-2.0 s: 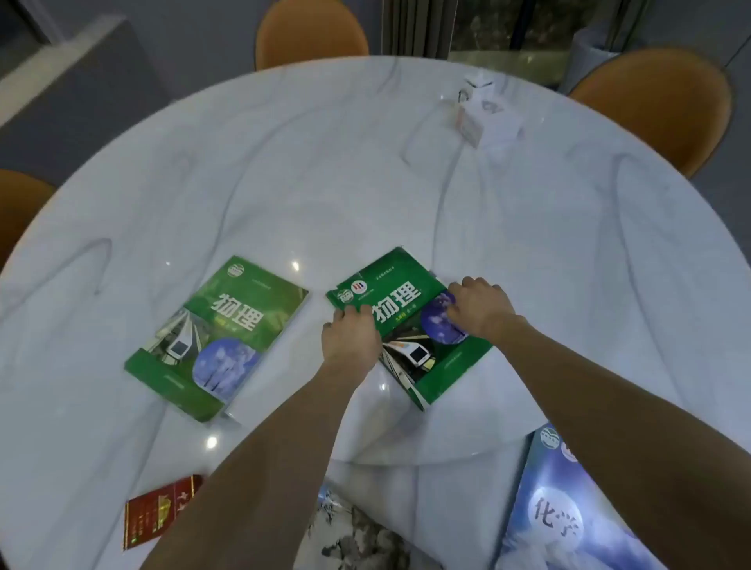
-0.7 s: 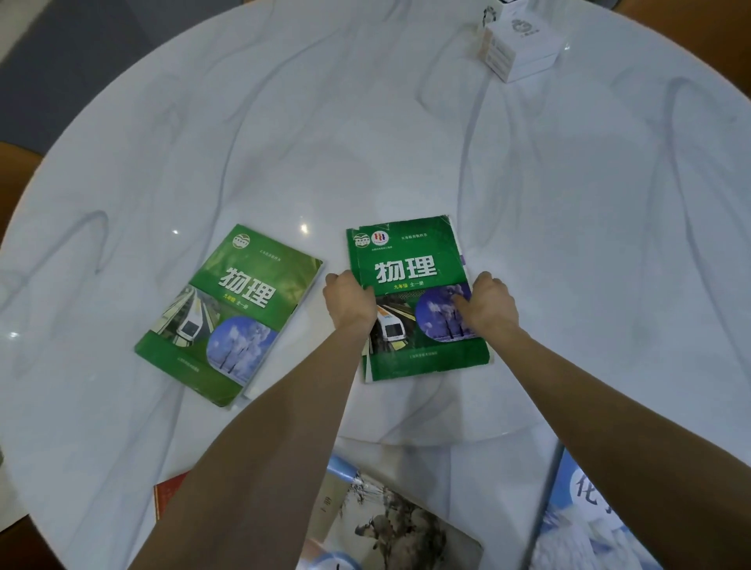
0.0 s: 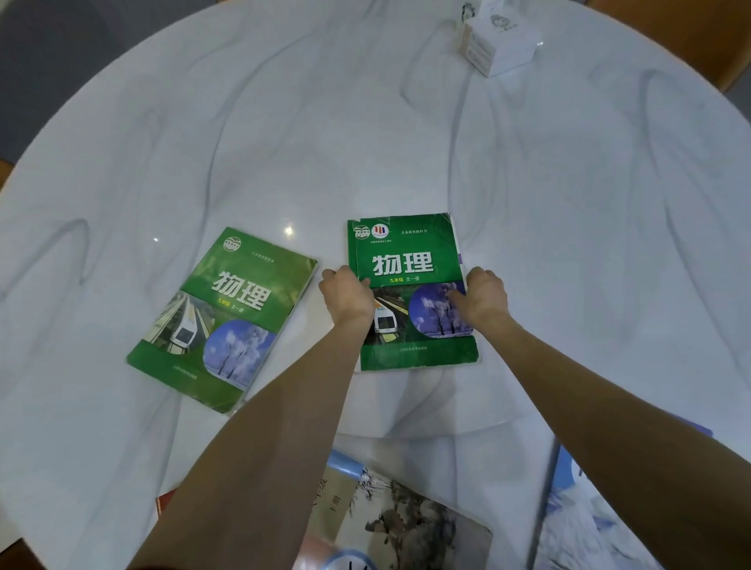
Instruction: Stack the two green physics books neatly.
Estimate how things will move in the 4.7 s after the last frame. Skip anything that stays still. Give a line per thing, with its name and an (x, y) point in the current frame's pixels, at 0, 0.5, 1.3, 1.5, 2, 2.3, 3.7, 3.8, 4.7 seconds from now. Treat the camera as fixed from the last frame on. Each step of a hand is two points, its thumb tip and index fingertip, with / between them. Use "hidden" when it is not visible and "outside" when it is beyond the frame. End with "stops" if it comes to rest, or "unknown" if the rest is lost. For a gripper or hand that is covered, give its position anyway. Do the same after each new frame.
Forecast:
light green physics book: (224, 319) (224, 319) (231, 318) (233, 317) (222, 313) (215, 297) (413, 288) stops
left hand: (361, 276)/(351, 278) (296, 257)/(292, 252) (207, 294)/(183, 285) (208, 294)/(181, 290) (176, 278)/(172, 278) (163, 261)/(156, 263) (359, 270)/(353, 275) (359, 274)/(350, 279) (359, 281)/(349, 281)
right hand: (452, 291)/(470, 286) (390, 275)/(399, 263) (286, 312)/(300, 297) (288, 316)/(302, 300) (290, 318)/(296, 311) (280, 308)/(292, 301) (467, 270)/(460, 272) (471, 272)/(463, 277) (469, 273)/(471, 271)

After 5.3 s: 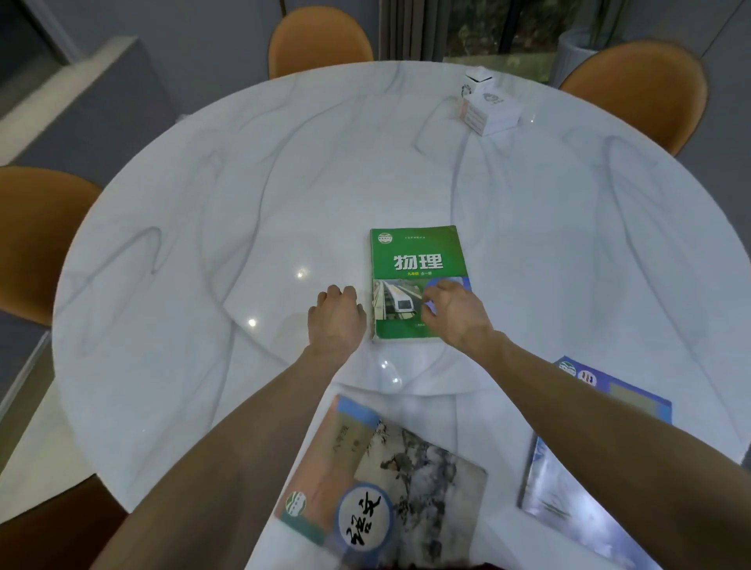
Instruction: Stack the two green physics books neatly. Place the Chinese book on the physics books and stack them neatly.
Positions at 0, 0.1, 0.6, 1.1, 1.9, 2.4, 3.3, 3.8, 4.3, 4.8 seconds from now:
Chinese textbook with ink painting cover: (385, 491) (385, 491) (385, 491) (389, 492) (380, 493) (358, 457) (421, 283) stops
left hand: (352, 306)/(346, 303) (344, 326)/(340, 322) (322, 447)/(316, 444) (322, 525)/(294, 515) (320, 514)/(306, 497) (292, 438)/(287, 424) (373, 243)/(368, 238) (383, 245)/(380, 244) (373, 256)/(372, 266) (374, 264)/(372, 275)
right hand: (426, 305)/(428, 301) (415, 325)/(415, 318) (394, 413)/(398, 397) (392, 449)/(399, 426) (387, 455)/(399, 448) (391, 409)/(404, 406) (464, 263)/(474, 266) (463, 265)/(469, 267) (462, 266)/(469, 272) (460, 266)/(471, 275)

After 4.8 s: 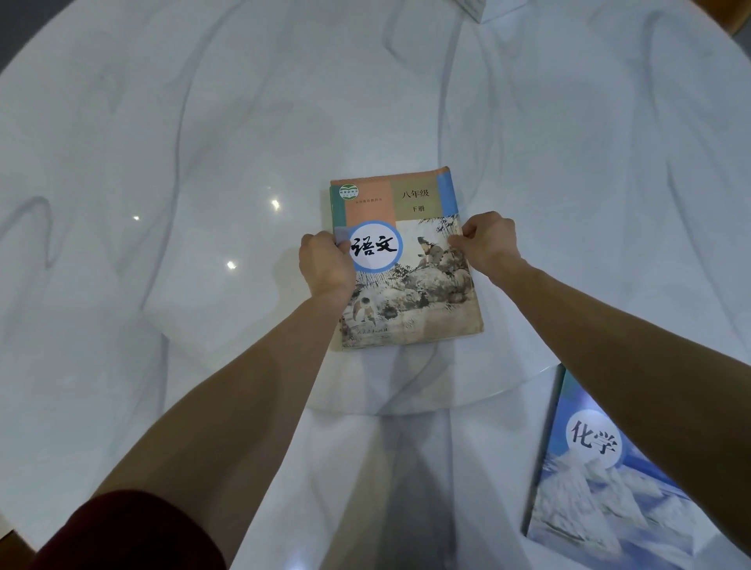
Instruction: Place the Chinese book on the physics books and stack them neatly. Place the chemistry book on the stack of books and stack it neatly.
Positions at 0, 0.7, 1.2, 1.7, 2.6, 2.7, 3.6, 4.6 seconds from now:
blue chemistry book: (620, 467) (620, 467) (620, 467) (620, 467) (668, 485) (664, 469) (448, 263) (404, 255)
left hand: (336, 240)/(336, 252) (409, 273)/(403, 263) (525, 369)/(515, 349) (557, 448)/(554, 425) (612, 451)/(636, 426) (606, 437)/(630, 413) (356, 249)/(356, 220) (347, 254)/(337, 251)
right hand: (451, 234)/(466, 243) (523, 275)/(523, 276) (639, 401)/(636, 396) (681, 497)/(690, 484) (692, 512)/(698, 510) (703, 503)/(701, 497) (522, 257)/(522, 261) (457, 239)/(461, 247)

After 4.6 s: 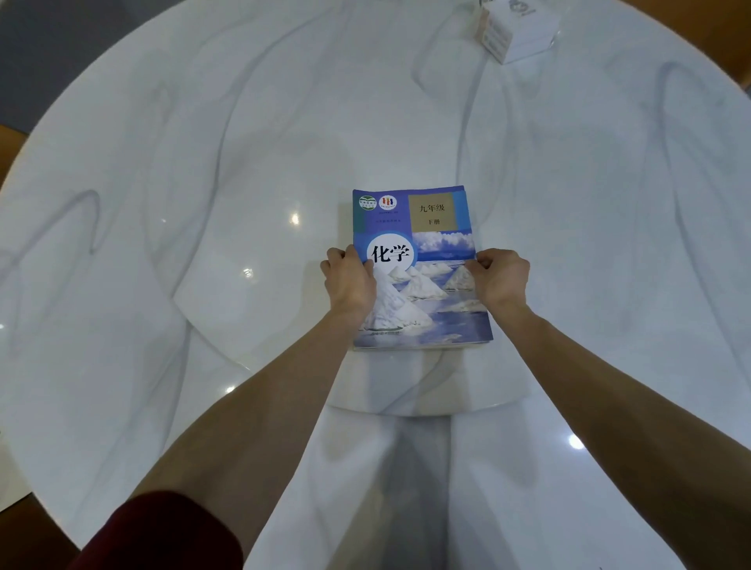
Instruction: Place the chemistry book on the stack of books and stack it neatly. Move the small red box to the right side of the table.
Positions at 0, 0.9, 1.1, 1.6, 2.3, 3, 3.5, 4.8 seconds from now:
small red box: (213, 466) (213, 466) (213, 466) (213, 466) (201, 465) (223, 432) (400, 395) (722, 390)
left hand: (365, 260)/(355, 258) (338, 274)/(336, 264) (299, 302)/(296, 283) (201, 408)/(187, 374) (199, 488)/(174, 448) (252, 466)/(210, 405) (409, 452)/(407, 359) (748, 426)/(717, 371)
right hand: (468, 255)/(473, 263) (480, 254)/(482, 237) (436, 277)/(437, 261) (260, 390)/(264, 368) (211, 478)/(220, 438) (237, 404)/(240, 381) (407, 362)/(411, 343) (725, 363)/(718, 353)

